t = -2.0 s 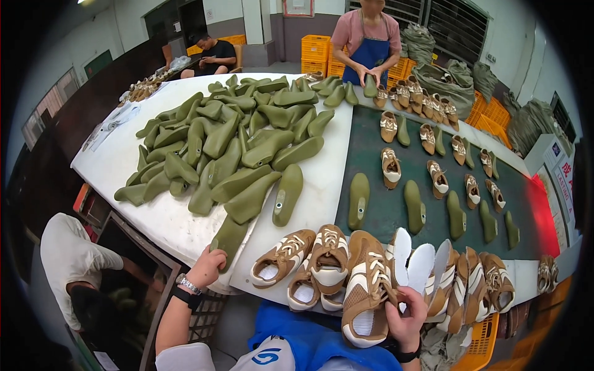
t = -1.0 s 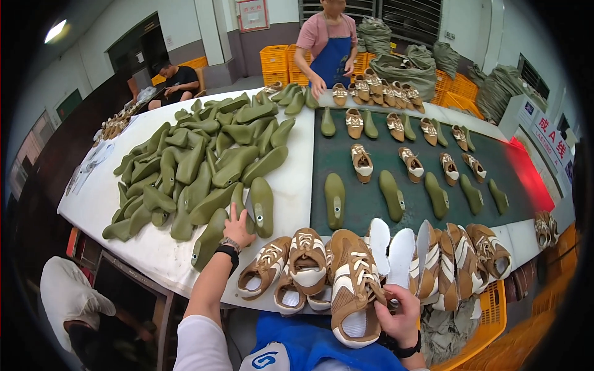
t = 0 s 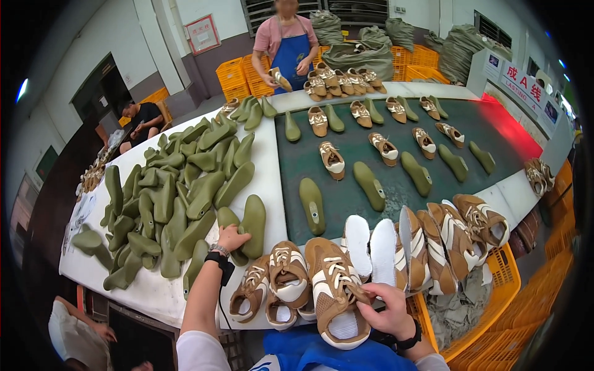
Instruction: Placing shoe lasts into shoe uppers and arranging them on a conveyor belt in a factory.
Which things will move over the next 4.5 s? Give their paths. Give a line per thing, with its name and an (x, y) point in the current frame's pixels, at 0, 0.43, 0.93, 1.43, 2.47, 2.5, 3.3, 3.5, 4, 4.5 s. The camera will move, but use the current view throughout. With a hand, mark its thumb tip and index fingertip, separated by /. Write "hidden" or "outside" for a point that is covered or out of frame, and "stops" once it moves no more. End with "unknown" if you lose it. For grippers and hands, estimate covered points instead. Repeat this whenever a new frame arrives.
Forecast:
brown and white sneaker upper: (335, 292) (334, 293) (335, 291) (342, 287) (289, 169) (288, 168) (303, 166) stops
brown and white sneaker upper: (289, 273) (289, 273) (289, 273) (289, 273) (289, 273) (289, 273) (289, 273) (289, 273) (295, 274) (290, 239)
left hand: (250, 236)/(239, 235) (253, 235)/(241, 231) (252, 235)/(242, 231) (255, 237)/(240, 227) (254, 244)/(252, 226) (254, 244)/(251, 226) (249, 235)/(249, 217) (247, 235)/(244, 213) (290, 315)/(295, 292) (292, 280)/(268, 244)
right hand: (359, 302)/(362, 285) (356, 304)/(359, 286) (356, 303)/(359, 285) (362, 301)/(365, 283) (296, 179)/(295, 170) (294, 180)/(294, 171) (467, 200)/(463, 182) (491, 234)/(494, 214) (453, 260)/(462, 255) (299, 319)/(292, 304)

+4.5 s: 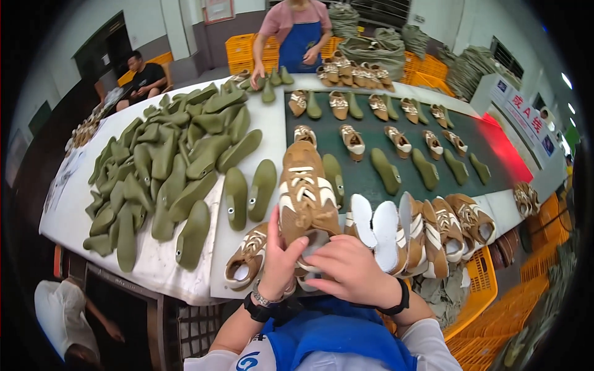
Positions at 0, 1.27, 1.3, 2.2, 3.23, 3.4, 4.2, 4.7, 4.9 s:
brown and white sneaker upper: (307, 199) (296, 197) (301, 202) (258, 112) (344, 50) stops
brown and white sneaker upper: (473, 218) (473, 218) (473, 218) (473, 218) (466, 216) (478, 204) (317, 209) (316, 217) (321, 219)
left hand: (308, 240)/(282, 204) (226, 228)/(266, 215) (216, 226)/(264, 217) (248, 119)/(236, 106) (305, 260)/(310, 244) (309, 261)/(312, 248) (298, 246)/(284, 218) (300, 238)/(297, 229) (284, 229)/(282, 221)
right hand: (314, 280)/(311, 262) (365, 210)/(380, 185) (371, 205)/(387, 180) (412, 253)/(410, 241) (481, 229)/(488, 223) (490, 230)/(492, 227) (327, 247)/(341, 245) (329, 241)/(319, 228) (330, 254)/(319, 253)

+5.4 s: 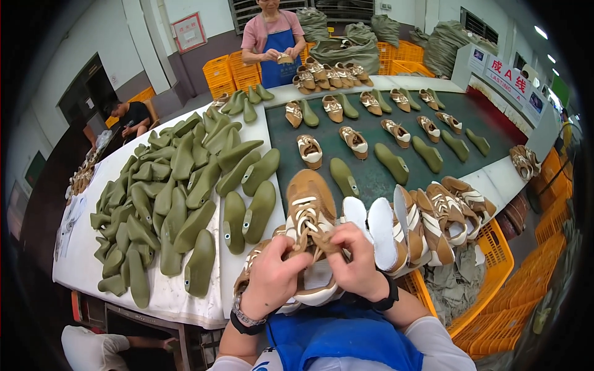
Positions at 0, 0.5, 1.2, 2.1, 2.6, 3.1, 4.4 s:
brown and white sneaker upper: (312, 232) (306, 226) (336, 198) (334, 226) (335, 237) (341, 262) (331, 236)
left hand: (291, 259)/(305, 252) (287, 247)/(295, 234) (323, 237)/(314, 219) (324, 254)/(323, 235) (328, 256)/(332, 241) (335, 263)/(335, 256) (317, 263)/(327, 250)
right hand: (328, 250)/(330, 238) (323, 285)/(321, 265) (329, 277)/(331, 266) (338, 251)/(339, 242) (343, 243)/(346, 241) (340, 243)/(340, 234) (343, 255)/(349, 238)

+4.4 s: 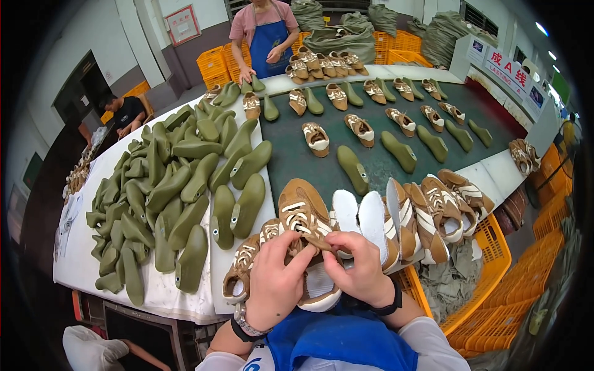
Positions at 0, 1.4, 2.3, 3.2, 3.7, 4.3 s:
brown and white sneaker upper: (308, 239) (350, 209) (423, 218) (336, 161) (279, 150) (281, 149)
green plastic shoe last: (247, 205) (247, 205) (297, 180) (310, 175) stops
left hand: (300, 263)/(310, 250) (247, 230)/(236, 206) (300, 183)/(291, 176) (314, 235)/(310, 216) (281, 166)/(272, 165) (285, 168)/(276, 166)
right hand: (326, 255)/(332, 239) (374, 221)/(384, 197) (432, 248)/(453, 234) (404, 227)/(420, 201) (469, 283)/(473, 279) (428, 303)/(429, 301)

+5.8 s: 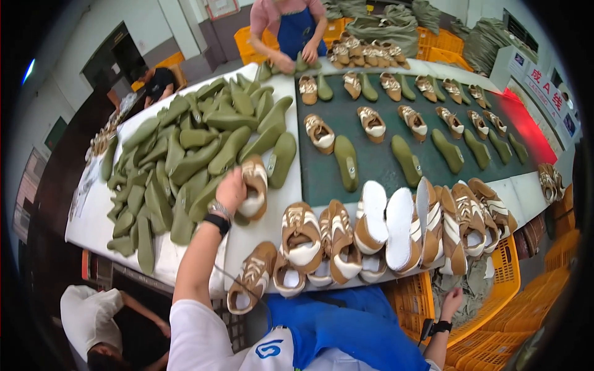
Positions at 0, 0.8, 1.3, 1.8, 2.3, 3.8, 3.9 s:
brown and white sneaker upper: (251, 187) (226, 208) (215, 257) (230, 252) (264, 245) (248, 314) (248, 314)
left hand: (242, 182)/(240, 173) (222, 210)/(217, 203) (237, 270)/(215, 258) (235, 269)/(217, 263) (268, 264)/(266, 244) (257, 367)/(255, 364) (266, 367)/(264, 362)
right hand: (453, 291)/(453, 289) (270, 306)/(259, 298) (256, 268)/(239, 250) (277, 261)/(265, 245) (303, 252)/(294, 237) (254, 361)/(242, 357) (254, 360)/(242, 356)

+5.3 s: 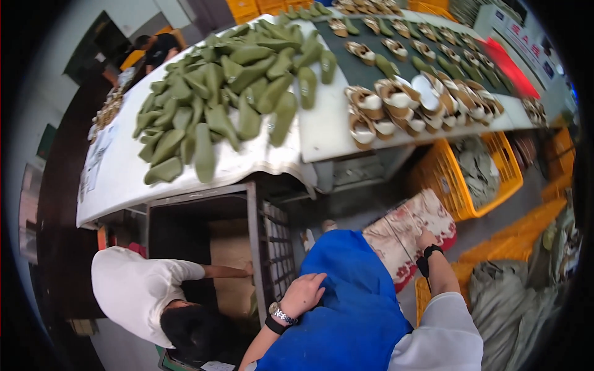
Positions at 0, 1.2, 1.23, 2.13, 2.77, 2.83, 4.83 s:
brown and white sneaker upper: (308, 240) (342, 252) (342, 251) (394, 213) (437, 212) (441, 215) (469, 193)
crate stool with floral cushion: (408, 237) (406, 252) (406, 249) (448, 217) hidden hidden hidden
left hand: (324, 288)/(327, 275) (333, 256)/(328, 256) (337, 258)/(331, 257) (387, 229)/(400, 227) (317, 187)/(318, 178) (310, 184)/(311, 175) (337, 192)/(333, 196)
right hand: (417, 238)/(422, 229) (429, 246)/(439, 234) (427, 247)/(437, 234) (394, 232)/(391, 216) (440, 220)/(442, 221) (441, 219)/(441, 220) (474, 219)/(473, 218)

